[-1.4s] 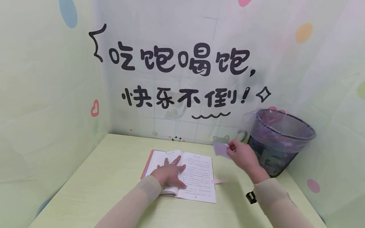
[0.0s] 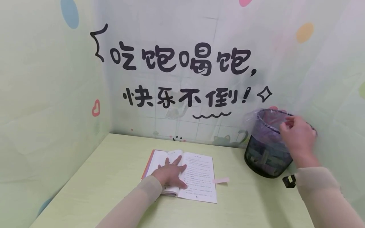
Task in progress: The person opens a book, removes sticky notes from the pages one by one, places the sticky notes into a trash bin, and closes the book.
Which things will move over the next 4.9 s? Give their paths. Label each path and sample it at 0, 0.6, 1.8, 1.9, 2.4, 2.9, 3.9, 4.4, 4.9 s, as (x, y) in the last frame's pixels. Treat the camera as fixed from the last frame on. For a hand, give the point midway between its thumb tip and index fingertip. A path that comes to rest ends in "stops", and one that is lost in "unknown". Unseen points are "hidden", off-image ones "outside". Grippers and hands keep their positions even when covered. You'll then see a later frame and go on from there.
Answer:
narrow pink sticky note: (221, 181) (221, 181) (220, 181) (220, 181) (223, 178) (234, 155) (278, 119) hidden hidden
right hand: (279, 120) (238, 140) (218, 181) (218, 181) (223, 178) (230, 157) (277, 123) (280, 122) (240, 148)

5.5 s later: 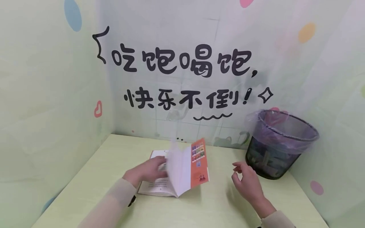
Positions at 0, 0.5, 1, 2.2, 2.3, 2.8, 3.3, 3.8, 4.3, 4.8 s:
orange paperback book: (177, 172) (161, 173) (161, 173) (169, 178) (172, 178) (181, 177) (189, 176) (220, 174) (218, 177) (204, 184)
left hand: (166, 168) (129, 158) (142, 156) (155, 177) (158, 178) (167, 179) (162, 170) (145, 160) (149, 164) (149, 165)
right hand: (229, 168) (223, 174) (219, 176) (201, 179) (201, 180) (196, 179) (198, 180) (224, 170) (209, 169) (194, 177)

